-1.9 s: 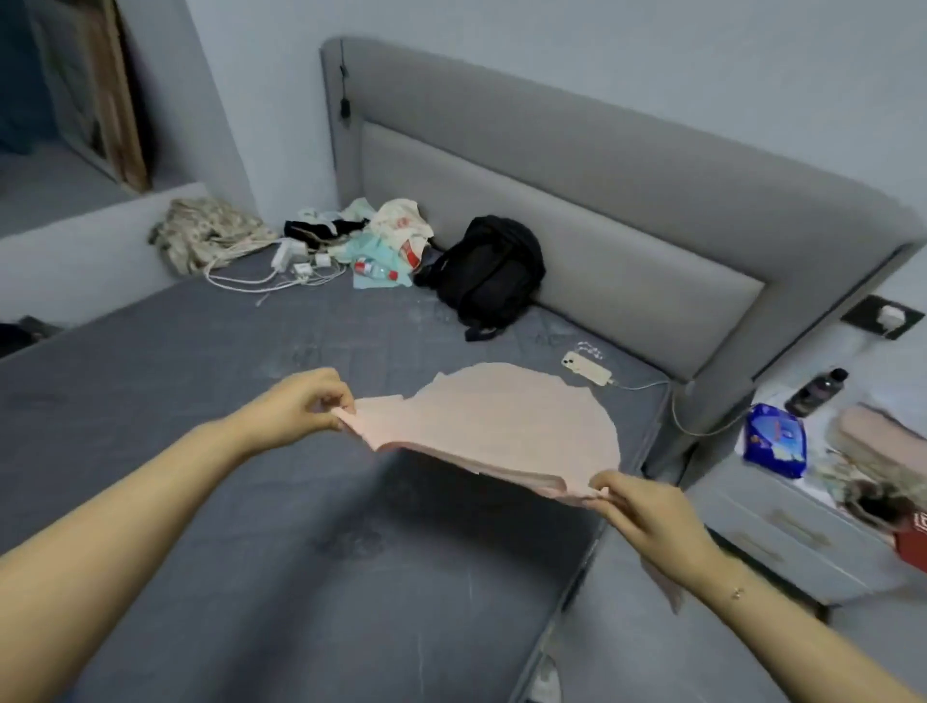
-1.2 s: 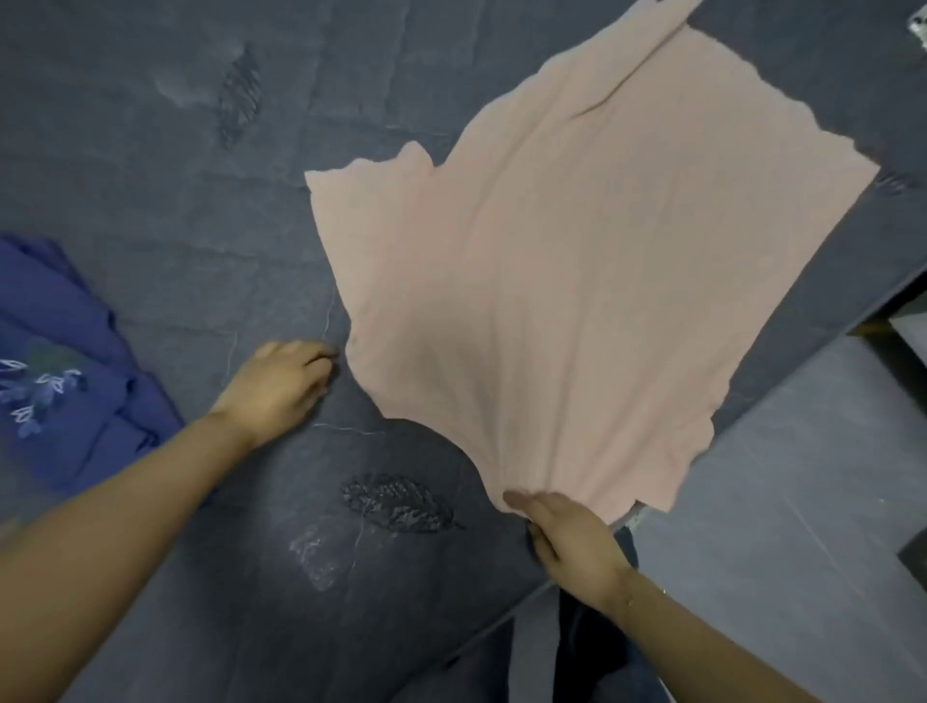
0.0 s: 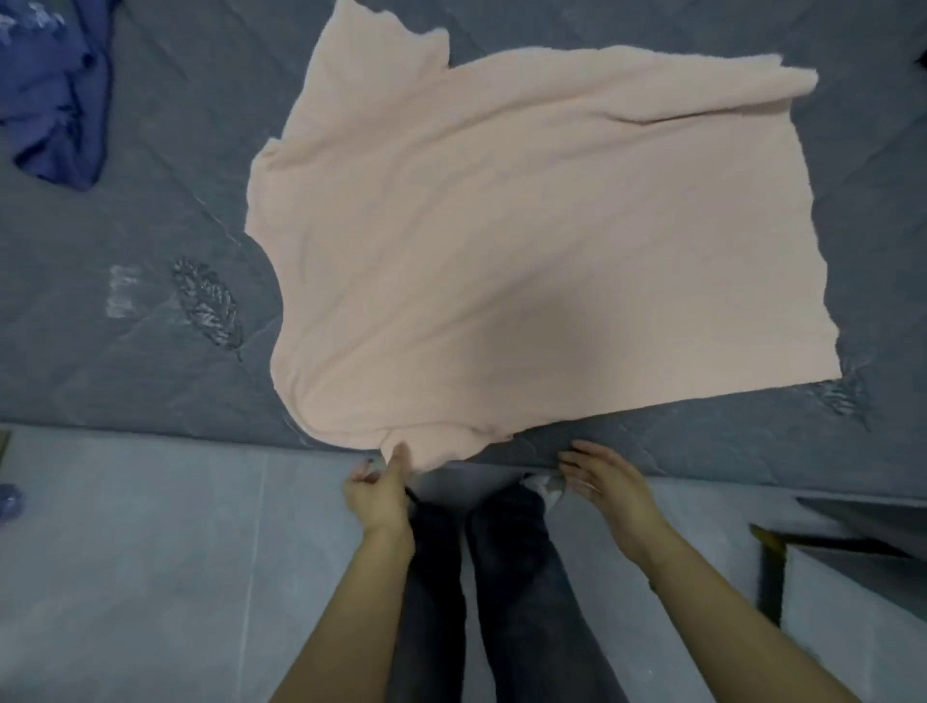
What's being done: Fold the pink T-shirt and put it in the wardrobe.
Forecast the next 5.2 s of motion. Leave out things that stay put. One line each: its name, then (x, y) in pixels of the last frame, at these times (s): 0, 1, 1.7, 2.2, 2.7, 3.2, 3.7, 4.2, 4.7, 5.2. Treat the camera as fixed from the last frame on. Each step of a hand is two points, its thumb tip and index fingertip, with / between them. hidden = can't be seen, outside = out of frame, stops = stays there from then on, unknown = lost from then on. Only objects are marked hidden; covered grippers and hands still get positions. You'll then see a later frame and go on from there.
pink T-shirt with dog print: (536, 239) (540, 272) (551, 269) (551, 286) (575, 261) (553, 219) (551, 217) (548, 223) (515, 220) (491, 210)
left hand: (405, 445)/(387, 454) (405, 482)/(372, 489) (380, 476)/(387, 469) (374, 504)/(384, 511) (345, 419)/(336, 406) (384, 317)/(378, 314) (425, 344)/(429, 355) (377, 387)/(331, 393) (279, 391)/(270, 403) (337, 281)/(337, 304)
right hand: (574, 458)/(567, 446) (611, 446)/(601, 437) (787, 376)/(782, 369) (814, 410)/(787, 408) (859, 386)/(868, 386) (821, 303)/(806, 305) (807, 305)/(786, 311) (748, 347)/(730, 350) (501, 367)/(500, 376) (443, 304)/(440, 330)

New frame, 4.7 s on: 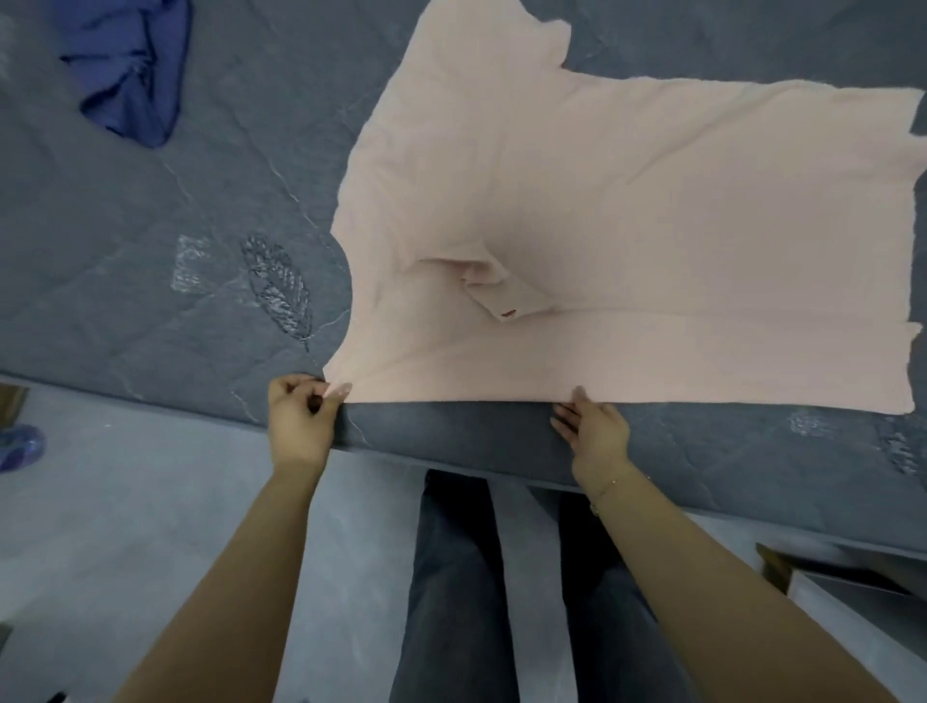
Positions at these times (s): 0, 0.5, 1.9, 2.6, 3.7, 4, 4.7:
pink T-shirt with dog print: (623, 244) (605, 232) (631, 240) (637, 240) (666, 242) (656, 240) (637, 259)
left hand: (345, 386)/(334, 396) (427, 286)/(420, 307) (519, 355)/(525, 323) (730, 348)/(717, 331) (749, 378)/(753, 330) (749, 332)/(747, 293) (712, 82)/(692, 85)
right hand: (576, 388)/(576, 398) (534, 322)/(523, 346) (593, 358)/(586, 352) (865, 351)/(868, 327) (820, 346)/(819, 304) (864, 330)/(878, 291) (876, 77)/(880, 76)

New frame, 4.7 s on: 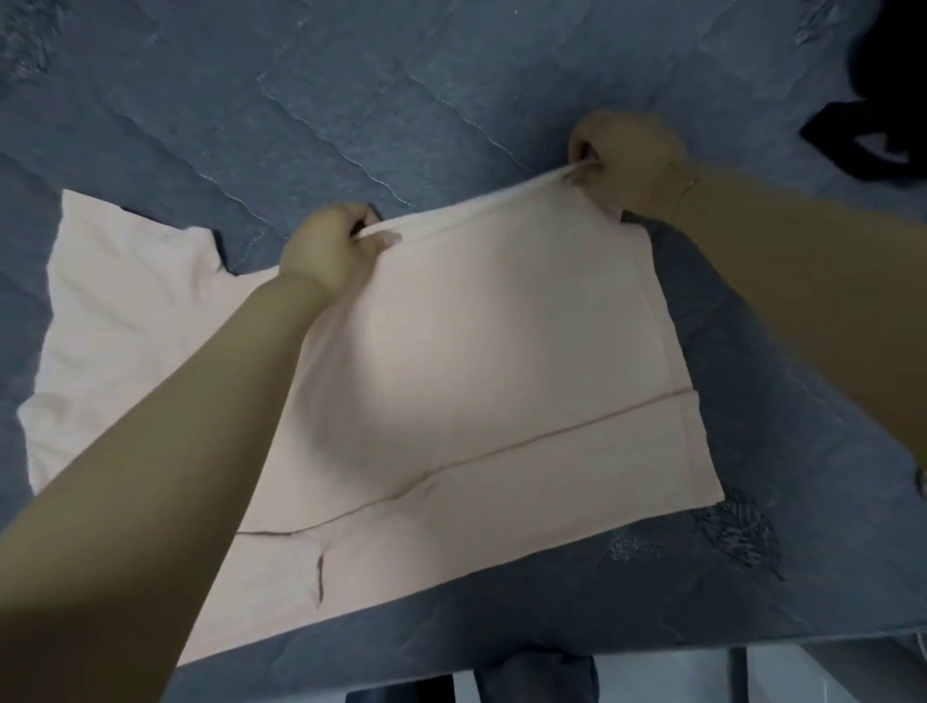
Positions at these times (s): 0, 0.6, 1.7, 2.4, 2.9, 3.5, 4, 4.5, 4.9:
pink T-shirt with dog print: (406, 413) (382, 464) (384, 480) (364, 490) (317, 508) (277, 536) (308, 523) (352, 506) (374, 502)
left hand: (393, 231)/(373, 240) (404, 399)/(401, 401) (456, 405)/(445, 355) (113, 343)/(113, 320) (88, 291)/(99, 305) (92, 602)/(131, 581) (88, 507)/(62, 508) (163, 487)/(181, 487) (182, 533)/(186, 526)
right hand: (571, 167)/(581, 159) (692, 345)/(679, 338) (595, 351)/(617, 296) (300, 391)/(313, 390) (214, 325)/(220, 348) (203, 581)/(229, 561) (259, 461)/(258, 439) (438, 424)/(428, 424) (464, 491)/(466, 491)

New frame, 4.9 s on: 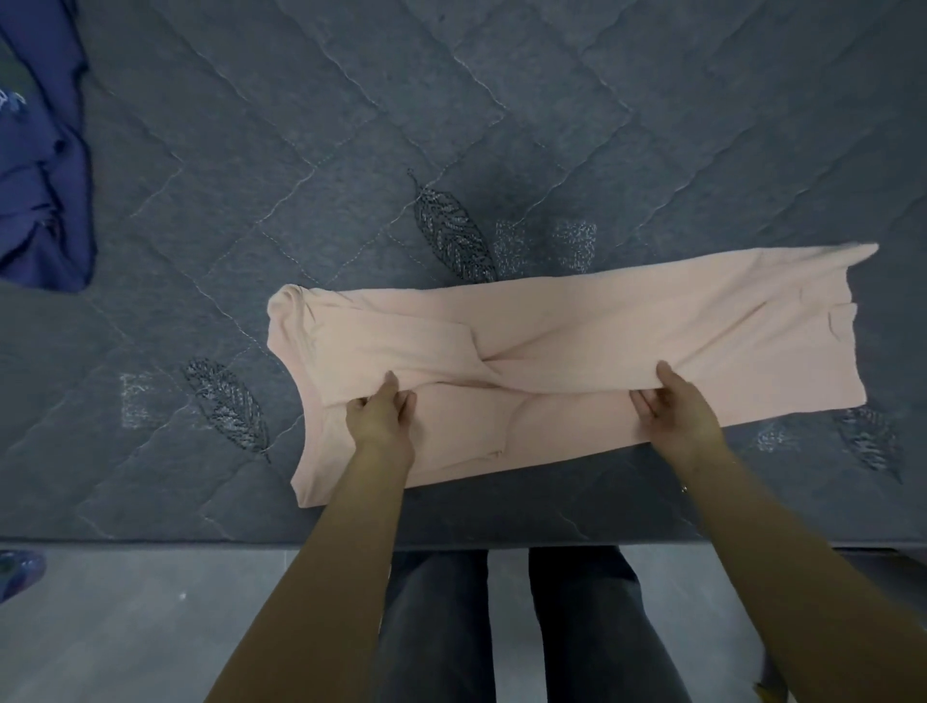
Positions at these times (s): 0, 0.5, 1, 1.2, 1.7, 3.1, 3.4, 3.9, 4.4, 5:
pink T-shirt with dog print: (572, 362) (579, 361) (574, 369) (576, 370) (599, 362) (572, 382) (464, 377) (448, 378) (425, 432) (528, 381)
left hand: (398, 371)/(386, 374) (414, 356)/(414, 364) (555, 396)/(554, 397) (640, 360)/(639, 341) (678, 319)/(670, 277) (579, 261)/(580, 244) (355, 305)/(367, 296) (341, 303)/(318, 290) (321, 355)/(342, 356) (423, 341)/(422, 342)
right hand: (652, 362)/(645, 368) (839, 320)/(808, 310) (774, 401)/(796, 401) (726, 357)/(718, 335) (778, 272)/(794, 227) (615, 458)/(618, 441) (393, 471)/(387, 443) (362, 491)/(337, 435) (485, 484)/(451, 484) (633, 369)/(627, 370)

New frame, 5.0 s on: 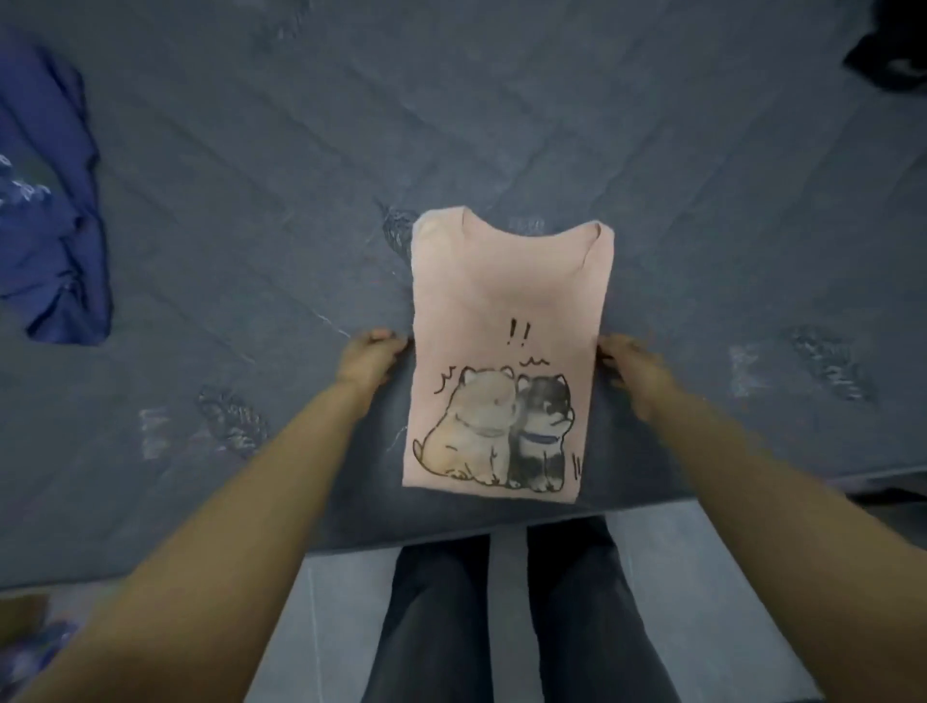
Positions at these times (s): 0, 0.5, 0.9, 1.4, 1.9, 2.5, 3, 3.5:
pink T-shirt with dog print: (504, 359) (506, 350) (499, 368) (502, 365) (505, 366) (507, 391) hidden hidden
left hand: (403, 336)/(401, 336) (414, 465)/(410, 469) (403, 457)/(392, 444) (437, 241)/(430, 251) (441, 268)/(427, 287) (460, 323)/(450, 307) unknown
right hand: (597, 334)/(595, 340) (568, 487)/(575, 500) (568, 491)/(570, 483) (587, 273)/(573, 288) (584, 284)/(575, 300) (605, 353)/(587, 347) unknown

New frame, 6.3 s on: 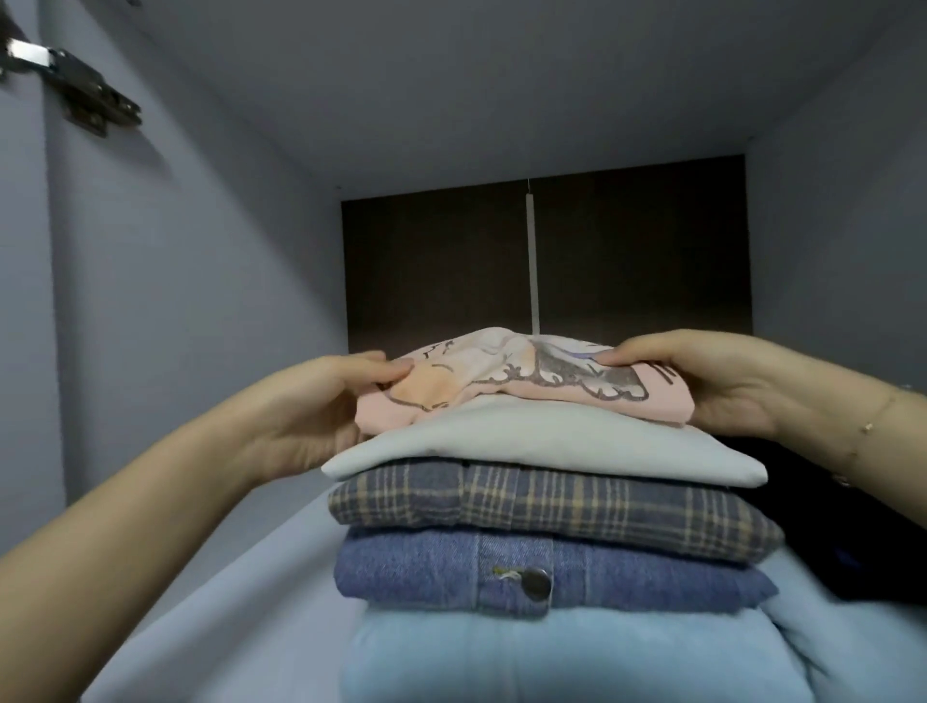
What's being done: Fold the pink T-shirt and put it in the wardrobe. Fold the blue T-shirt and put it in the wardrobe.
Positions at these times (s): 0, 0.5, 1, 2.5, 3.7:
pink T-shirt with dog print: (521, 377) (528, 395) (531, 395) (519, 586) hidden
left hand: (414, 375)/(430, 373) (406, 369)/(437, 397) (440, 368)/(457, 377) unknown
right hand: (600, 370)/(570, 380) (626, 367)/(617, 400) (598, 366)/(581, 374) unknown

